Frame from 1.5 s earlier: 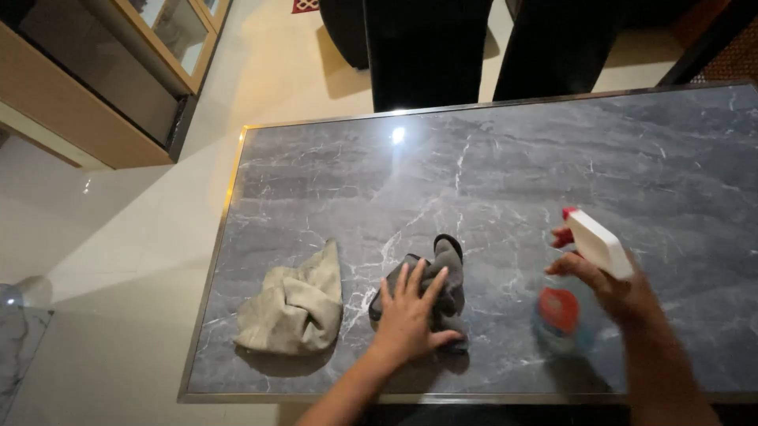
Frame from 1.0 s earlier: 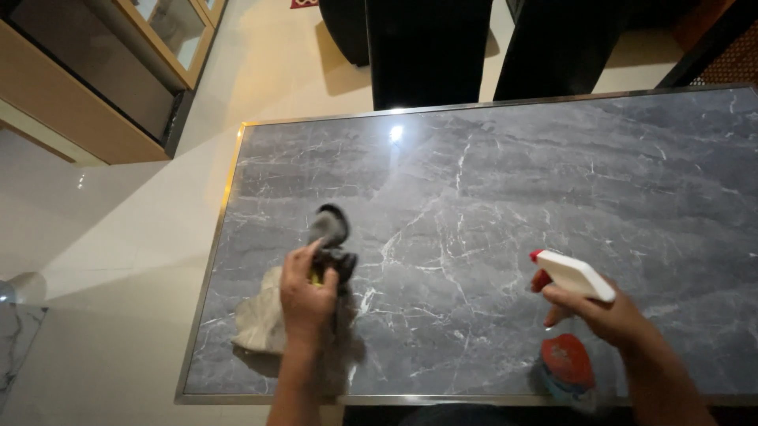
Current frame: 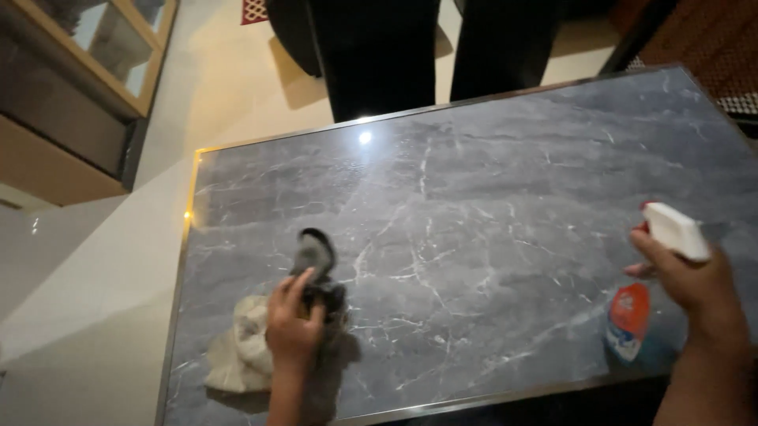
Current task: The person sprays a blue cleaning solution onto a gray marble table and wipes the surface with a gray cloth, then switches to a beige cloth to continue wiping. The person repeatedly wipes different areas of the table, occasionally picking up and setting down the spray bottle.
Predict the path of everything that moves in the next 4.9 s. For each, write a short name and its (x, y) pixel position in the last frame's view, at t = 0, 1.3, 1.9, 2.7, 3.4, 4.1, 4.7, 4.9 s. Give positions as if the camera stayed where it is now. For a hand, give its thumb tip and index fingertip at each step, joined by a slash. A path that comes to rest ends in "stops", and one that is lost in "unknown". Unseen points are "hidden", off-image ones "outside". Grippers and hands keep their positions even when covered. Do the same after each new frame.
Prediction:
spray bottle of blue cleaner: (642, 288) (650, 306) (375, 277) (207, 249) stops
gray and yellow cloth: (317, 288) (447, 323) (441, 332) (423, 325) (449, 270) (416, 291) (586, 254) (559, 255)
beige cloth: (251, 343) (251, 343) (251, 343) (251, 343) (267, 337) (297, 310) (298, 275) (300, 268)
left hand: (314, 303)/(308, 272) (456, 357)/(459, 308) (397, 299)/(354, 251) (238, 248)/(187, 233) (320, 337)/(300, 308) (331, 288)/(330, 281) (323, 250)/(320, 245) (322, 238)/(319, 234)
right hand: (636, 235)/(647, 215) (666, 271)/(682, 231) (366, 316)/(385, 234) (419, 326)/(406, 315) (459, 255)/(454, 238) (378, 319)/(370, 286) (542, 243)/(555, 218) (515, 248)/(524, 222)

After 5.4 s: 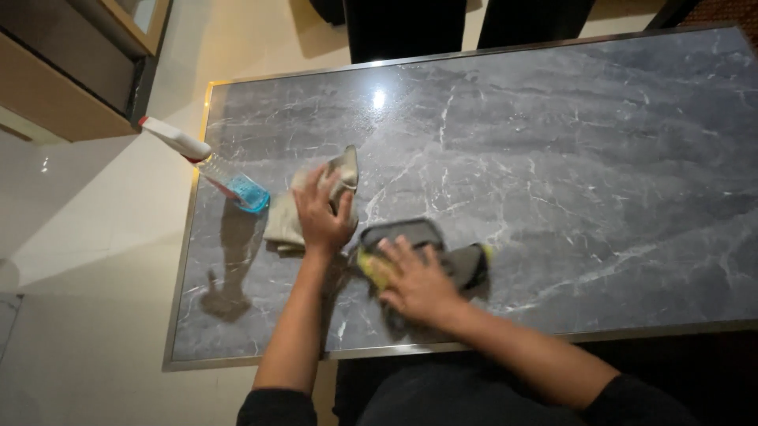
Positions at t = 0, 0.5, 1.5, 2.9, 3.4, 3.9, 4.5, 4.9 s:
gray and yellow cloth: (418, 264) (538, 289) (536, 260) (693, 203) (495, 201) (496, 195) (342, 263) (432, 169)
beige cloth: (310, 209) (319, 208) (319, 208) (318, 204) (395, 218) (294, 263) (216, 285) (211, 294)
left hand: (351, 192)/(339, 172) (397, 267)/(397, 247) (469, 297)/(475, 281) (352, 219)/(333, 183) (432, 229)/(428, 199) (299, 278)/(292, 259) (254, 274)/(207, 259) (256, 280)/(192, 264)
right hand: (381, 298)/(374, 264) (489, 298)/(494, 261) (482, 278)/(485, 240) (655, 191)/(679, 178) (447, 221)/(445, 188) (456, 205)/(457, 177) (325, 306)/(303, 278) (391, 180)/(395, 153)

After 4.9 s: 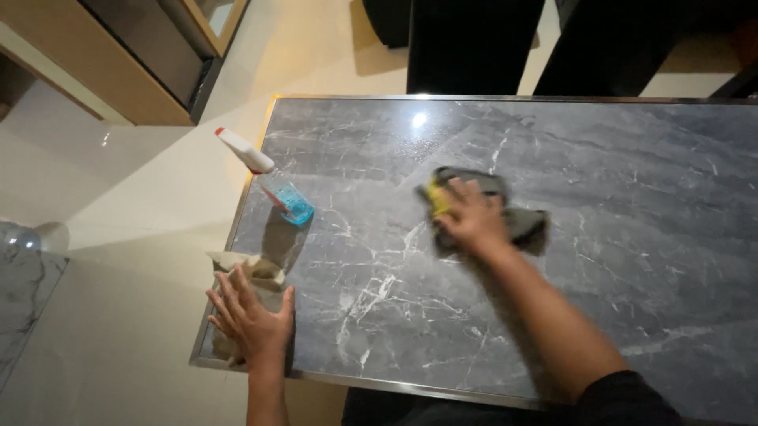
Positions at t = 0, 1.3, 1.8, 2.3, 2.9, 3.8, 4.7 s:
gray and yellow cloth: (478, 211) (478, 207) (462, 252) (463, 230) (432, 179) (546, 209) (370, 164)
left hand: (291, 291)/(236, 267) (407, 182)/(412, 170) (393, 214)/(415, 196) (453, 238)/(456, 206) (430, 183)/(417, 151) (543, 210)/(548, 176) (367, 159)/(344, 141)
right hand: (434, 214)/(441, 187) (552, 201)/(552, 202) (516, 233)/(515, 228) (462, 240)/(460, 210) (436, 181)/(431, 157) (549, 209)/(557, 182) (374, 162)/(366, 140)

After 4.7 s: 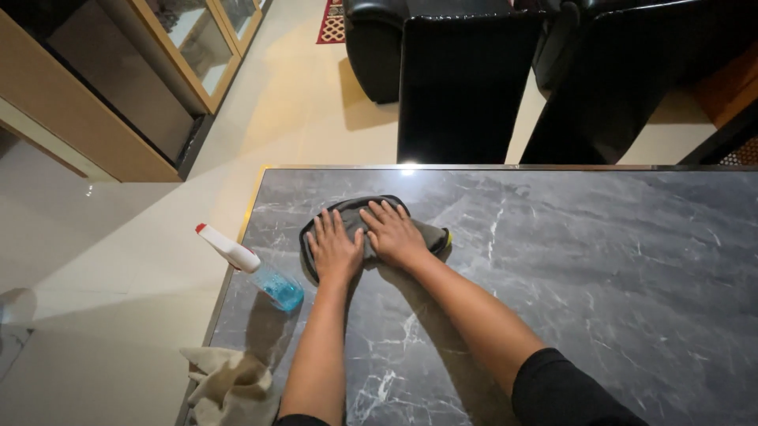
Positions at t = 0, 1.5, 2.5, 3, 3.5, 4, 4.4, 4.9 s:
gray and yellow cloth: (365, 237) (504, 202) (352, 189) (340, 179) (409, 187) (493, 191) (559, 193) (608, 204)
left hand: (361, 232)/(336, 213) (502, 196)/(497, 170) (343, 179)/(320, 168) (329, 172)/(317, 158) (399, 181)/(386, 162) (485, 188)/(474, 165) (551, 195)/(537, 168) (600, 199)/(596, 175)
right hand: (368, 234)/(359, 211) (505, 202)/(511, 179) (355, 186)/(345, 170) (338, 176)/(331, 161) (407, 187)/(398, 167) (490, 190)/(489, 166) (554, 185)/(558, 162) (609, 188)/(628, 174)

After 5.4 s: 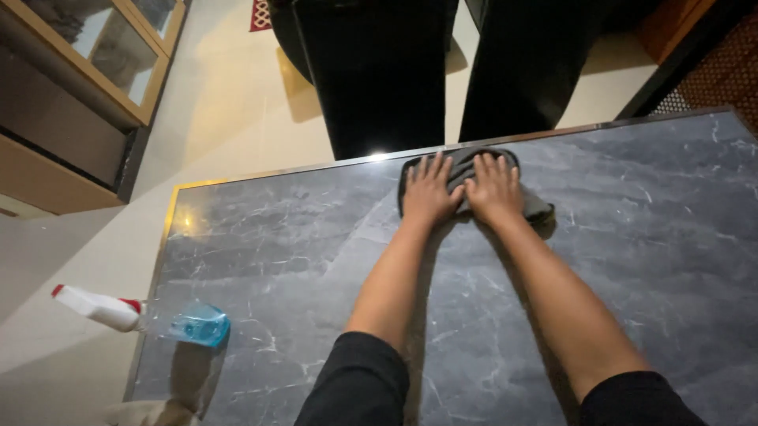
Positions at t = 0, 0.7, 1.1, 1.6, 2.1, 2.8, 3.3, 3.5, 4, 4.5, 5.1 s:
spray bottle of blue cleaner: (163, 321) (163, 321) (163, 321) (163, 321) (163, 321) (163, 321) (159, 317) (158, 342) (159, 383) (161, 377) (165, 375)
gray and yellow cloth: (467, 189) (347, 213) (334, 257) (353, 339) (391, 363) (344, 352) (277, 315) (303, 275) (199, 299) (187, 248) (170, 220)
left hand: (463, 189)/(450, 159) (335, 213)/(324, 190) (322, 259)/(308, 231) (341, 349)/(326, 311) (382, 370)/(367, 329) (222, 400)/(197, 393) (145, 319)/(48, 318) (115, 355)/(71, 344) (97, 390)/(108, 377) (99, 384)/(111, 367) (84, 383)/(124, 354)
right hand: (469, 182)/(478, 157) (347, 212)/(352, 185) (333, 261)/(333, 230) (351, 353)/(344, 315) (391, 377)/(381, 339) (323, 394)/(328, 339) (250, 349)/(261, 299) (276, 297)/(294, 254) (173, 342)/(164, 304) (158, 278)/(165, 243) (127, 246)/(135, 218)

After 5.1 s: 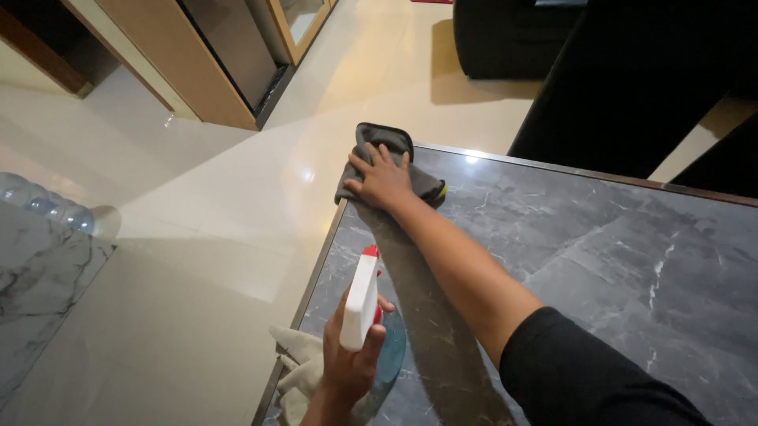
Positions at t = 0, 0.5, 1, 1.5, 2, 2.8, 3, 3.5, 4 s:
spray bottle of blue cleaner: (373, 329) (374, 332) (396, 329) (422, 305) stops
gray and yellow cloth: (384, 169) (431, 163) (518, 179) (682, 213) outside outside outside outside outside
left hand: (378, 325)/(384, 301) (396, 332)/(389, 293) (446, 344)/(430, 308) (506, 336)/(447, 272) outside/(695, 416) outside outside outside outside
right hand: (343, 181)/(349, 155) (405, 173)/(416, 147) (491, 188)/(502, 160) (646, 213)/(657, 185) outside outside outside outside outside

